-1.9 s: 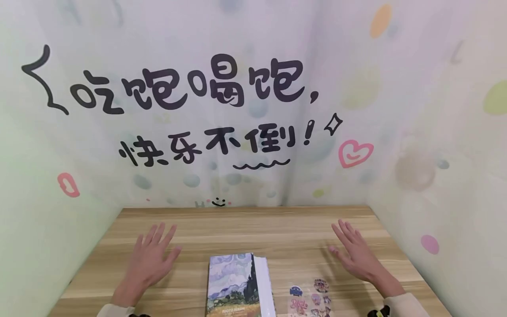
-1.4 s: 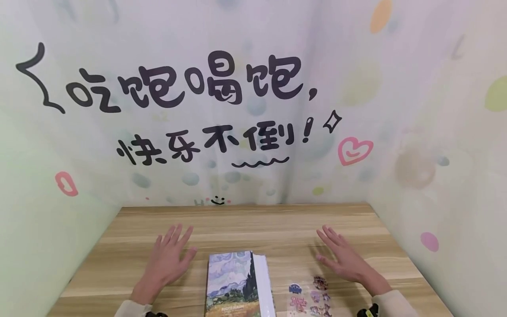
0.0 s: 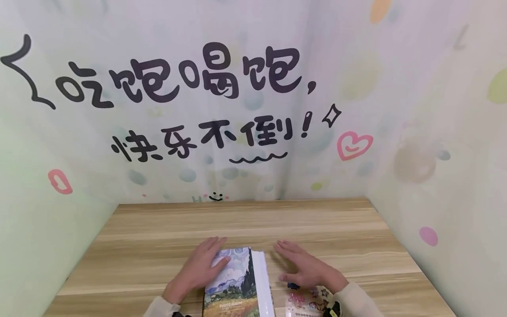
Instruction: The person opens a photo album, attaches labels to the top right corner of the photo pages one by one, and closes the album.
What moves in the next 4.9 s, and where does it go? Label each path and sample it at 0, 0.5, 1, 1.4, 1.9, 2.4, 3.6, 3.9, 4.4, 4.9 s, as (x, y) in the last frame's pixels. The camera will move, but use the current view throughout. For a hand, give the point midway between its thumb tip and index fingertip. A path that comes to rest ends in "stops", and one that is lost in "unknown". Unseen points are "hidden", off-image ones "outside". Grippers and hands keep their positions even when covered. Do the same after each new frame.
left hand: (227, 247) (233, 249) (234, 252) (236, 252) (237, 252) (237, 252) (232, 244) (230, 242) (225, 238) (219, 236)
right hand: (276, 261) (264, 267) (255, 270) stops

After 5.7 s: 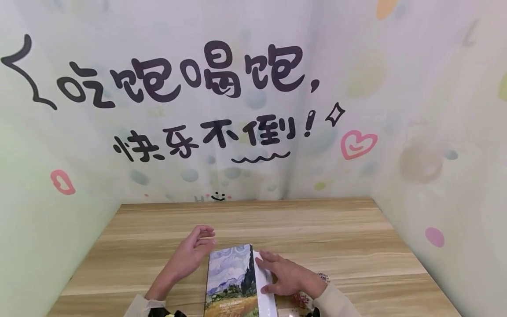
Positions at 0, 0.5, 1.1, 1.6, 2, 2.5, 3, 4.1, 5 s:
photo album with painted cover: (239, 284) (240, 283) (240, 283) (239, 283) (239, 283) (239, 284) (232, 284) (215, 286) (213, 286)
left hand: (216, 235) (234, 244) (235, 244) (232, 238) (224, 232) (213, 229) (202, 230) (171, 237) (164, 252)

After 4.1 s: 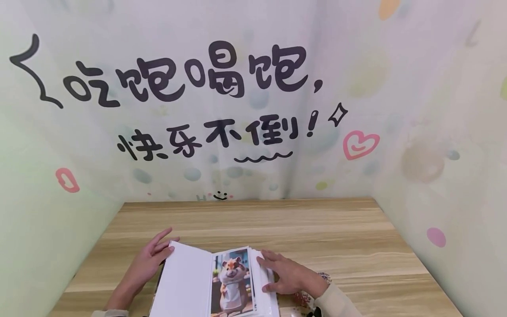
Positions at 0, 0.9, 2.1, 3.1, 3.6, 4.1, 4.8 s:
clear sticker sheet: (305, 301) (305, 301) (305, 301) (305, 301) (310, 287) (310, 286) (306, 279)
small blue sticker: hidden hidden hidden (299, 277) (298, 272) (298, 271) (293, 265)
left hand: (174, 236) (167, 250) (169, 256) (166, 253) stops
right hand: (259, 272) (259, 272) (281, 269) (299, 268) (297, 264) (296, 262) (296, 249)

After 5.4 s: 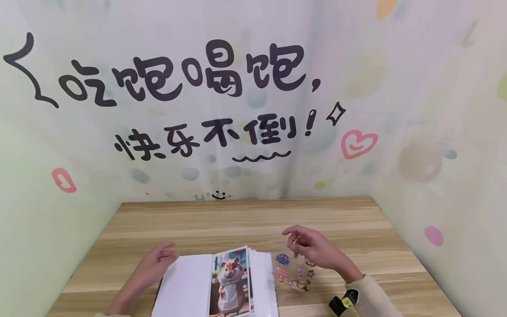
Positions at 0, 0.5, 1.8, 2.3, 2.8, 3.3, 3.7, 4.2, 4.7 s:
clear sticker sheet: (295, 269) (280, 267) (261, 272) (260, 278) (260, 278) (263, 277) (262, 275) stops
small blue sticker: (282, 259) (269, 257) (248, 259) (248, 259) (249, 259) (250, 255) (251, 256) (252, 255) (254, 258)
left hand: (176, 249) (206, 245) (249, 261) (249, 260) (249, 261) (251, 256) (252, 254) stops
right hand: (286, 240) (272, 239) (252, 242) (247, 252) (246, 254) (250, 251) stops

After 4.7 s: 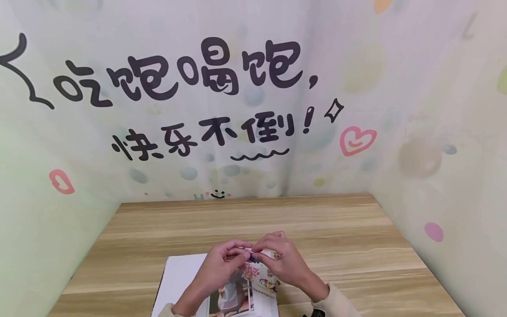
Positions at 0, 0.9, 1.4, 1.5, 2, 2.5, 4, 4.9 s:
clear sticker sheet: (261, 272) (260, 265) (260, 254) (261, 253) (259, 256) (258, 256) (261, 253) (279, 253)
small blue sticker: (253, 257) (253, 253) hidden hidden hidden hidden (266, 249) (280, 243)
left hand: (251, 251) (246, 245) (246, 249) (246, 249) (252, 241) (254, 240) (255, 243) (258, 243)
right hand: (251, 253) (251, 252) (252, 251) (252, 251) (255, 251) (256, 251) (265, 247) (283, 239)

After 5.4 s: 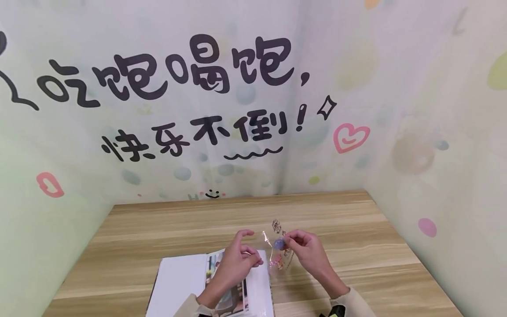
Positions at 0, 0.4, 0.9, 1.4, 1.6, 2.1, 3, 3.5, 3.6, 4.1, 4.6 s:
clear sticker sheet: (276, 251) (276, 251) (272, 253) (280, 255) (284, 256) (297, 261) (301, 254) (304, 250) stops
small blue sticker: (280, 244) (280, 245) (286, 241) (285, 241) (285, 240) (289, 237) (275, 242) (266, 242) (264, 242) (259, 243) (250, 247)
left hand: (257, 243) (257, 243) (256, 245) (261, 247) (265, 249) (274, 254) (252, 251) (236, 262) (235, 266) (242, 281) (246, 288)
right hand: (282, 240) (283, 240) (288, 237) (289, 237) (289, 237) (292, 236) (279, 239) (270, 239) (268, 239) (262, 240) (252, 243)

